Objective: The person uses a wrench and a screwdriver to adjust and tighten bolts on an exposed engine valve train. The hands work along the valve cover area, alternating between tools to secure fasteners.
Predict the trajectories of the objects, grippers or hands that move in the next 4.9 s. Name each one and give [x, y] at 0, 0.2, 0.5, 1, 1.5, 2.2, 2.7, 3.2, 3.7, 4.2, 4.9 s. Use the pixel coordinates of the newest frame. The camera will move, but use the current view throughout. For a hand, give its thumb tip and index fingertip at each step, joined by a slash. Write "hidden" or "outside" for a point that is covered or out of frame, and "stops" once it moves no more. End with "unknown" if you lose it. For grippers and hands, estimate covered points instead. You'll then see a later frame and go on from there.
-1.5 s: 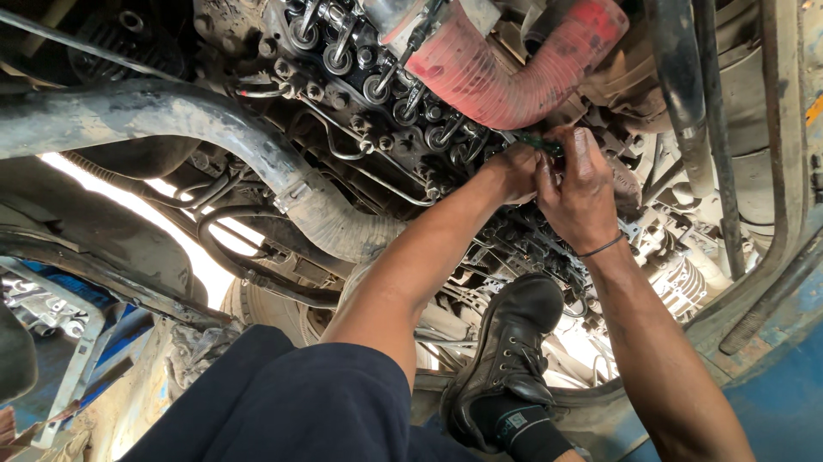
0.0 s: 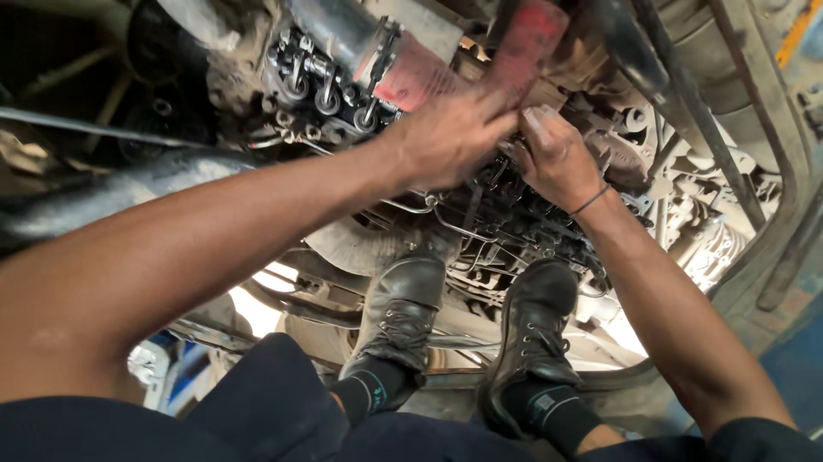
thin metal feeler gauge: [473, 205] [473, 205] [473, 205] [464, 162] [471, 166] [473, 164] [471, 165] [470, 167] [464, 164] [461, 175] [464, 183]
left hand: [479, 148]/[502, 120] [502, 131]/[515, 120] [508, 121]/[511, 116] [503, 123]/[510, 120] [516, 121]/[514, 115] [506, 117]/[497, 117] [507, 121]/[501, 118] [508, 117]/[503, 113] [506, 121]/[506, 113] [508, 115]/[494, 110] [512, 116]/[521, 108]
right hand: [510, 146]/[518, 120] [510, 140]/[516, 126] [515, 134]/[529, 132] [466, 176]/[472, 169] [469, 178]/[472, 174] [470, 180]/[473, 174] [468, 180]/[470, 171] [465, 187]/[478, 170] [480, 180]/[500, 164] [491, 195]/[485, 177] [494, 205]/[487, 188]

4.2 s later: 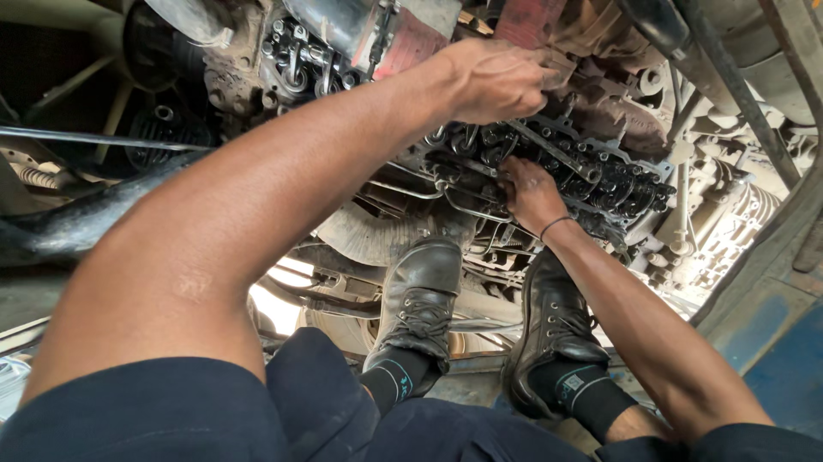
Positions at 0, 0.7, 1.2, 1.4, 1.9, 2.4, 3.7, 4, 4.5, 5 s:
left hand: [521, 100]/[506, 96] [525, 101]/[534, 91] [516, 100]/[513, 98] [528, 101]/[537, 92] [520, 98]/[514, 96] [522, 102]/[525, 96] [517, 98]/[517, 94] [519, 94]/[514, 91] [522, 100]/[527, 95] [518, 100]/[510, 96]
right hand: [511, 183]/[504, 166] [516, 193]/[507, 177] [516, 188]/[513, 174] [513, 184]/[511, 173] [512, 186]/[510, 174] [499, 182]/[499, 170] [506, 179]/[503, 168] [501, 177]/[499, 166] [501, 178]/[501, 167] [505, 167]/[513, 156]

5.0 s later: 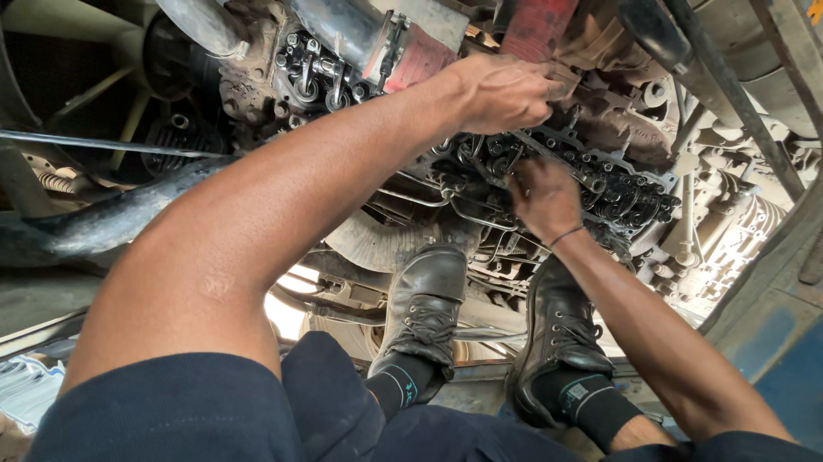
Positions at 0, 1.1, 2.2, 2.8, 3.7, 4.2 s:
green-handled screwdriver: hidden hidden hidden hidden [482, 235] [467, 136]
silver double-ended ring wrench: [547, 153] [512, 152] [541, 138] [540, 151] [533, 152] [541, 157]
left hand: [524, 112]/[516, 108] [524, 125]/[521, 119] [542, 107]/[561, 86] [522, 125]/[535, 121] [468, 191]/[458, 191] [432, 92]/[434, 90]
right hand: [510, 177]/[519, 167] [524, 167]/[528, 166] [537, 144]/[563, 149] [530, 165]/[552, 152] [526, 157]/[549, 153] [529, 160]/[544, 161]

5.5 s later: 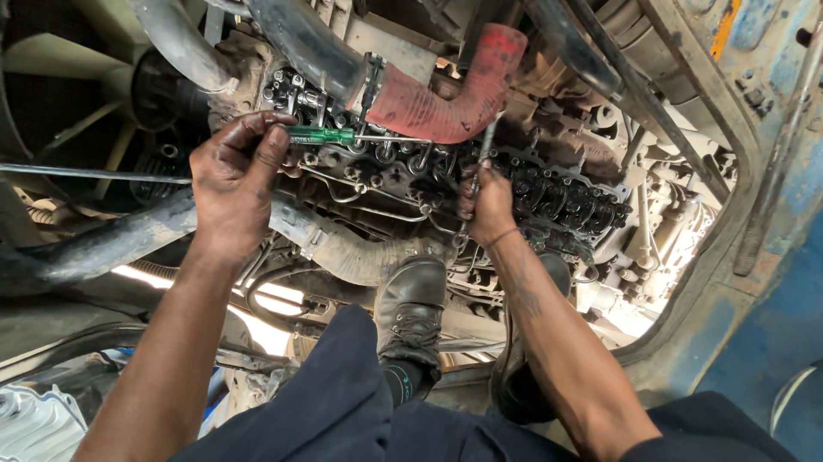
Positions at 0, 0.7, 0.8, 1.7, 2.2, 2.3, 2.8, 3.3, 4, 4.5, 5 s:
green-handled screwdriver: [339, 136] [334, 137] [329, 148] [357, 177] [372, 227] [376, 238] [336, 243] [336, 234] [329, 262] [337, 259] [340, 259]
silver double-ended ring wrench: [477, 177] [460, 188] [465, 174] [471, 178] [364, 191] [355, 207] [334, 214] [331, 208] [324, 235] [332, 233] [337, 234]
left hand: [285, 133]/[293, 123] [276, 133]/[288, 129] [267, 132]/[286, 135] [342, 179]/[339, 168] [369, 197]/[382, 206] [368, 205]/[381, 213] [325, 194]/[339, 203] [323, 193]/[334, 196] [316, 215]/[325, 230] [319, 219]/[330, 225] [322, 220]/[327, 213]
right hand: [486, 165]/[470, 178] [464, 168]/[457, 184] [467, 172]/[457, 191] [479, 184]/[496, 194] [391, 211]/[388, 194] [380, 221]/[376, 204] [438, 164]/[456, 146] [442, 165]/[452, 154] [439, 120]/[450, 114] stops

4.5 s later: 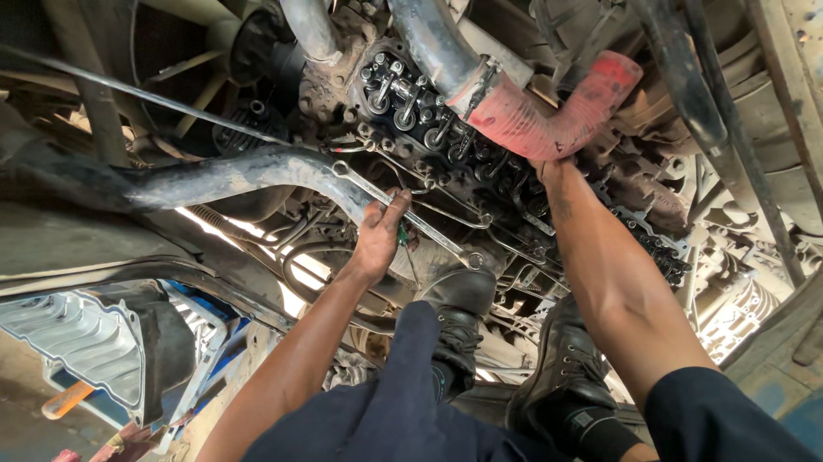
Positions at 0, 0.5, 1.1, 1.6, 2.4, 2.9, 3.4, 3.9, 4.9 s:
left hand: [402, 196]/[404, 206] [404, 198]/[404, 193] [410, 195]/[407, 195] [415, 190]/[415, 202] [410, 188]/[405, 186] [411, 192]/[413, 204] [401, 197]/[401, 199] [401, 191]/[403, 194] [401, 192]/[399, 190]
right hand: [525, 135]/[537, 133] [525, 132]/[536, 131] [522, 131]/[534, 131] [521, 130]/[533, 131] [531, 157]/[547, 151] [531, 133]/[546, 129] [525, 130]/[539, 125] [527, 132]/[541, 127] [520, 182]/[542, 173]

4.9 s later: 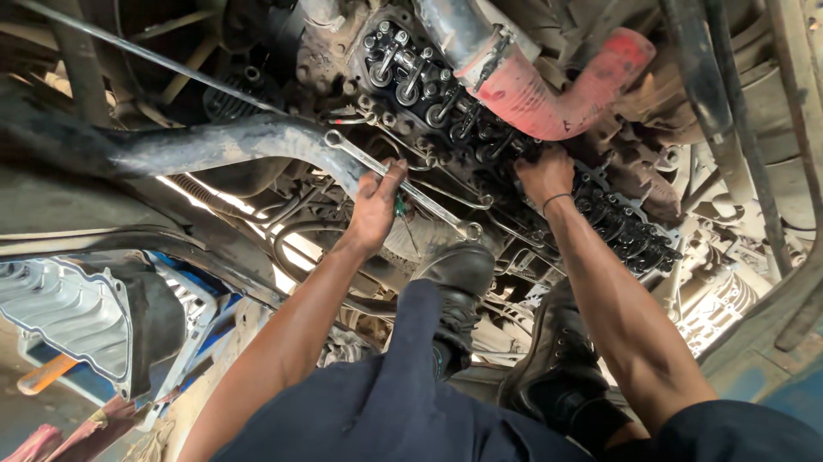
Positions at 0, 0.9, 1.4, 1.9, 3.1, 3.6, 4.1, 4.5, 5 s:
thin metal feeler gauge: hidden [518, 189] [520, 186] [521, 191] [505, 180] stops
right hand: [521, 161]/[544, 153] [521, 212]/[529, 191] [526, 207]/[534, 194] [532, 212]/[535, 205] [516, 204]/[518, 194] [512, 196]/[518, 188] stops

